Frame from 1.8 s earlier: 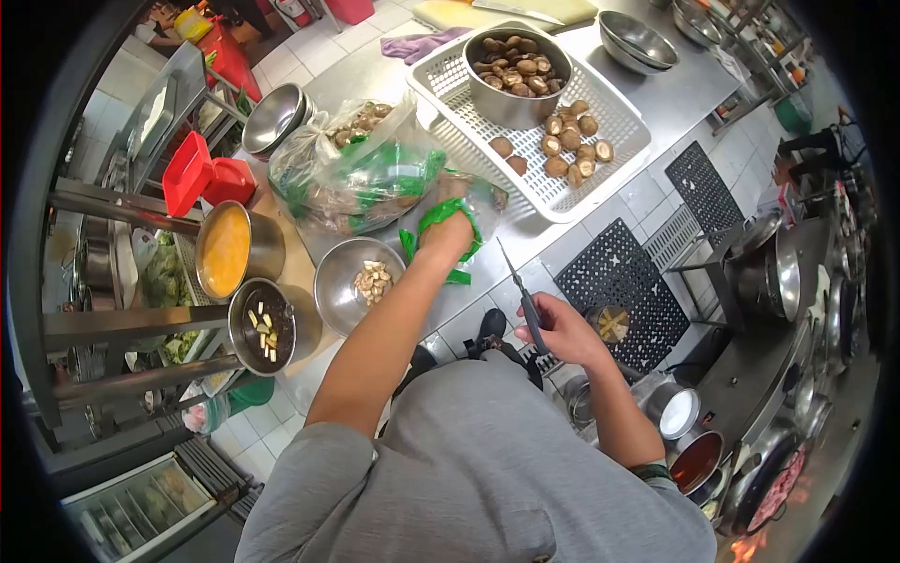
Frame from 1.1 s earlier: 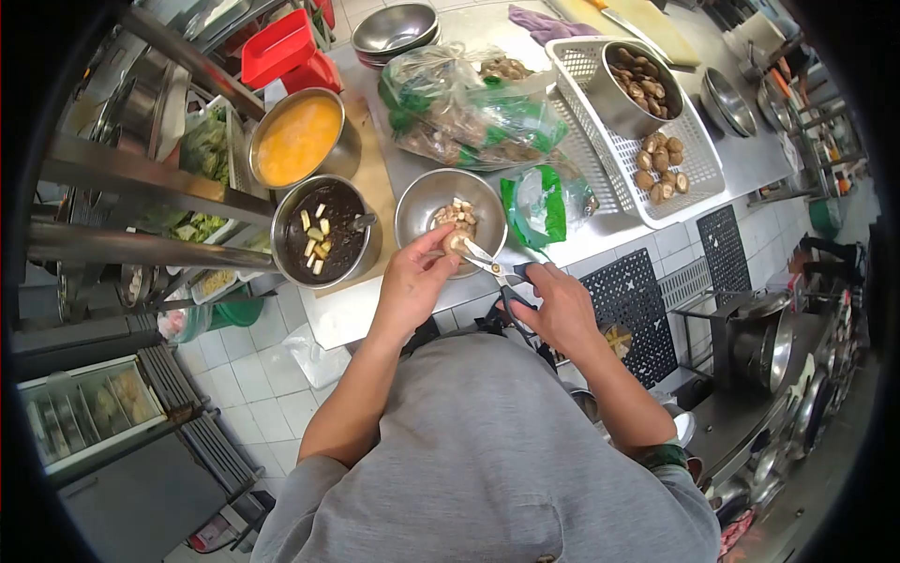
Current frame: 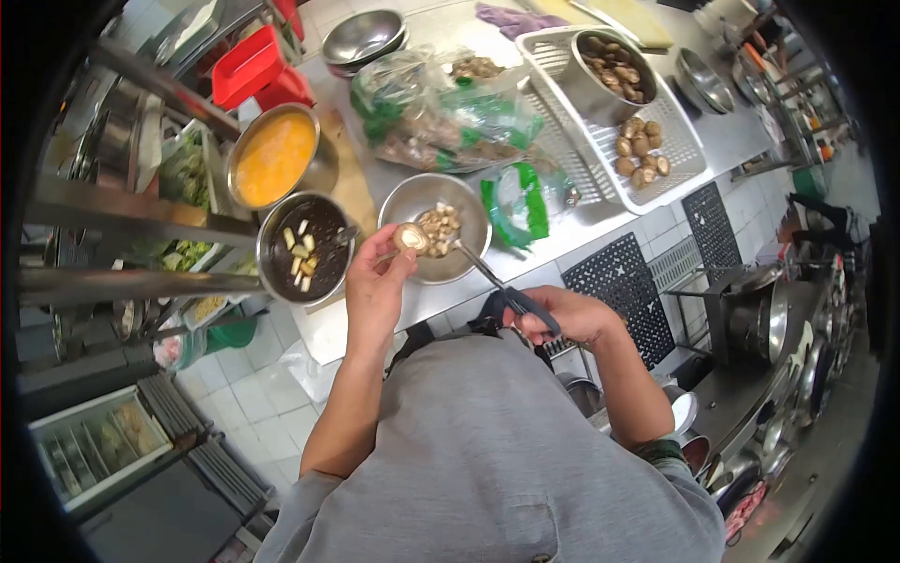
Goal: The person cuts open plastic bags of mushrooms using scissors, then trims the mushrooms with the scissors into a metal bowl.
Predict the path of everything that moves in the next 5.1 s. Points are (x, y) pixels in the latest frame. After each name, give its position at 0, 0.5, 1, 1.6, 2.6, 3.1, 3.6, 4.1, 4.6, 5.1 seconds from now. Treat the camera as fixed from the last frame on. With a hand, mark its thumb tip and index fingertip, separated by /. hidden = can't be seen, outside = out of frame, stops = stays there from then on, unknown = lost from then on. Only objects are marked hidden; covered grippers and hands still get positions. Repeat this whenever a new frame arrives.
black-handled scissors: (503, 289) (618, 280) (590, 226) (586, 202) (595, 221) (595, 224) (602, 226) (544, 260) (460, 266) (457, 282)
small clear and green plastic bag: (527, 200) (527, 200) (541, 193) (527, 217) (530, 235) (532, 233) (533, 211) (524, 207) stops
shiitake mushroom: (411, 238) (692, 151) (692, 151) hidden hidden hidden hidden hidden hidden hidden
shiitake mushroom: hidden hidden hidden hidden hidden hidden hidden (428, 243) (407, 254) (399, 259)
left hand: (410, 251)/(398, 227) (516, 217)/(517, 220) (576, 196)/(577, 167) (553, 235)/(563, 213) (560, 225)/(556, 220) (558, 216)/(559, 224) (515, 200)/(516, 199) (416, 240)/(420, 228) (396, 253)/(404, 247) (385, 254)/(394, 252)
right hand: (522, 318)/(511, 324) (614, 312)/(607, 308) (582, 241)/(589, 257) (569, 212)/(575, 216) (566, 222)/(577, 224) (569, 220)/(581, 223) (581, 226)/(589, 227) (537, 275)/(553, 259) (477, 286)/(488, 264) (449, 304)/(476, 297)

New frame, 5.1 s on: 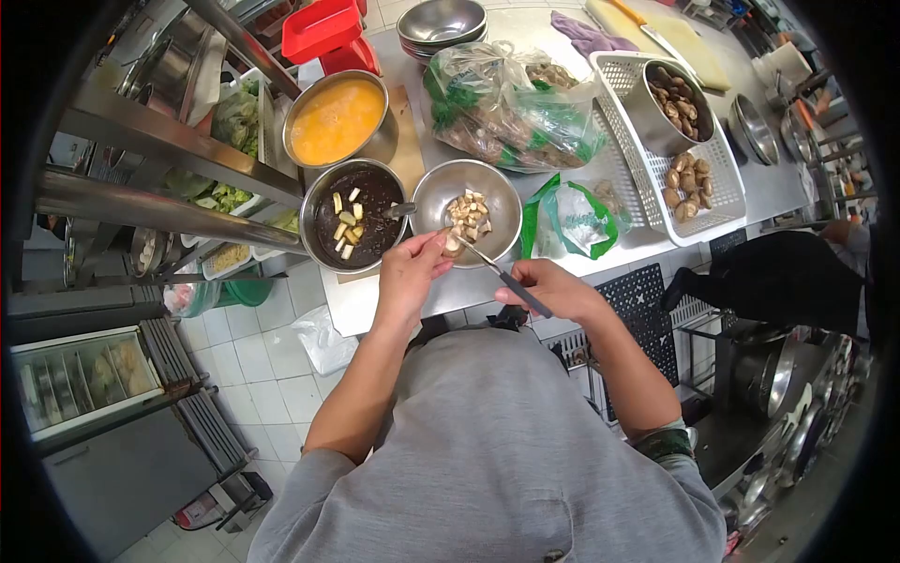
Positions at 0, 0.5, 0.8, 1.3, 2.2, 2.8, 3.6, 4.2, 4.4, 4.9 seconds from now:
black-handled scissors: (505, 277) (560, 264) (650, 288) (644, 253) (620, 249) (512, 280) (515, 271) (629, 303) (639, 296) (639, 257)
small clear and green plastic bag: (574, 217) (574, 217) (574, 217) (585, 216) (564, 205) (564, 206) (564, 206) (564, 206) (563, 196) (567, 170)
shiitake mushroom: (451, 243) (445, 251) (546, 219) hidden hidden hidden hidden hidden hidden hidden
shiitake mushroom: hidden hidden hidden hidden (492, 240) (469, 247) (435, 247) hidden hidden hidden
left hand: (440, 236)/(446, 236) (434, 250)/(433, 244) (534, 215)/(534, 204) (614, 221)/(632, 203) (476, 238)/(481, 229) (459, 255)/(464, 241) (424, 249)/(431, 240) (610, 210)/(599, 202) (556, 231)/(559, 227) (603, 181)/(609, 155)
right hand: (495, 297)/(518, 295) (552, 291)/(570, 289) (642, 314)/(638, 313) (636, 264)/(650, 252) (603, 259)/(620, 254) (513, 310)/(542, 292) (506, 301)/(514, 301) (622, 338)/(613, 329) (627, 326)/(622, 319) (627, 277)/(632, 279)

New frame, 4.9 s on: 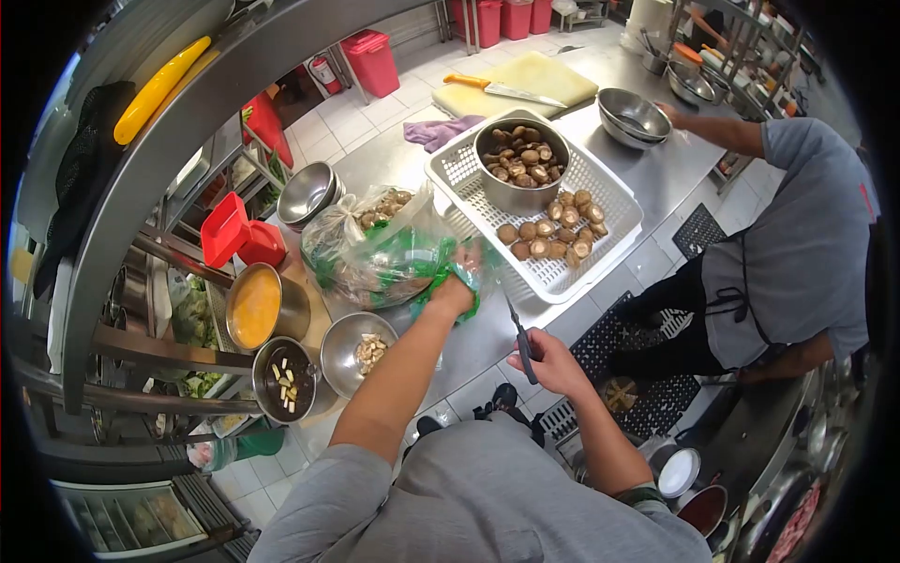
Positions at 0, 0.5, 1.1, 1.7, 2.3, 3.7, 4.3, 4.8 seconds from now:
black-handled scissors: (520, 335) (504, 314) (496, 302) (485, 310) (491, 306) (504, 308) (516, 329) (515, 337)
small clear and green plastic bag: (457, 273) (456, 324) (447, 328) (447, 329) (450, 336) (462, 345) (462, 348) (461, 310)
left hand: (475, 275)/(475, 247) (470, 330)/(471, 302) (464, 333)/(470, 314) (460, 325)/(454, 303) (458, 336)/(460, 317) (467, 335)/(467, 321) (464, 363)/(457, 349) (444, 383)/(446, 374)
right hand: (509, 360)/(524, 356) (489, 329)/(508, 318) (481, 316)/(496, 314) (473, 331)/(487, 327) (475, 321)/(484, 318) (478, 309)/(491, 307) (495, 317)/(506, 321) (500, 336)/(507, 338)

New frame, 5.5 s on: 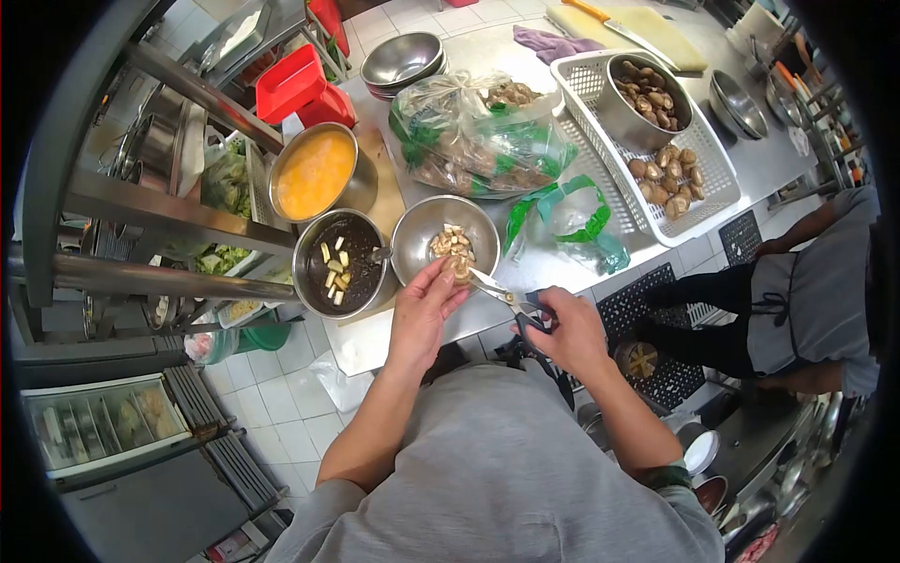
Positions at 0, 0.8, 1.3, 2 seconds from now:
black-handled scissors: (512, 300) (484, 305) (490, 273) (545, 245)
shiitake mushroom: (458, 267) (433, 283) (435, 281) (413, 293)
left hand: (447, 272)/(452, 258) (430, 293)/(429, 277) (426, 290)/(425, 276) (403, 298)/(405, 285)
right hand: (520, 328)/(543, 306) (481, 333)/(511, 318) (465, 298)/(493, 292) (515, 249)/(532, 223)

